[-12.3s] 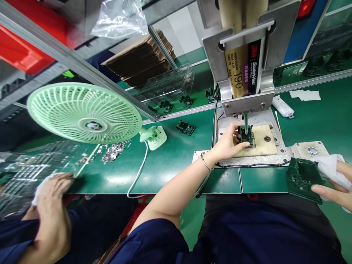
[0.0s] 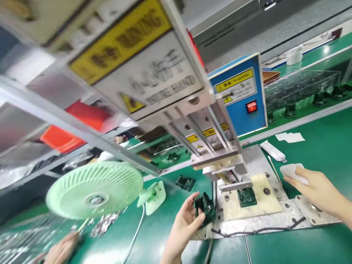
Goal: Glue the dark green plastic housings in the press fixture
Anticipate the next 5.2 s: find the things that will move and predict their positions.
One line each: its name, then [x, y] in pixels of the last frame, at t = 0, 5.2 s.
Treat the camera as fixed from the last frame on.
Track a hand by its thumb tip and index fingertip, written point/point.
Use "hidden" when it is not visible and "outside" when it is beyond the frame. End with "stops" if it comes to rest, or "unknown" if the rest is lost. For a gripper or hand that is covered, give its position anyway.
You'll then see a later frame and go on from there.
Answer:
dark green plastic housing: [205, 208] [247, 192]
white wiping cloth: [294, 173] [262, 184]
left hand: [204, 210]/[198, 193] [203, 222]/[199, 202]
right hand: [287, 175]/[302, 186] [248, 204]/[261, 186]

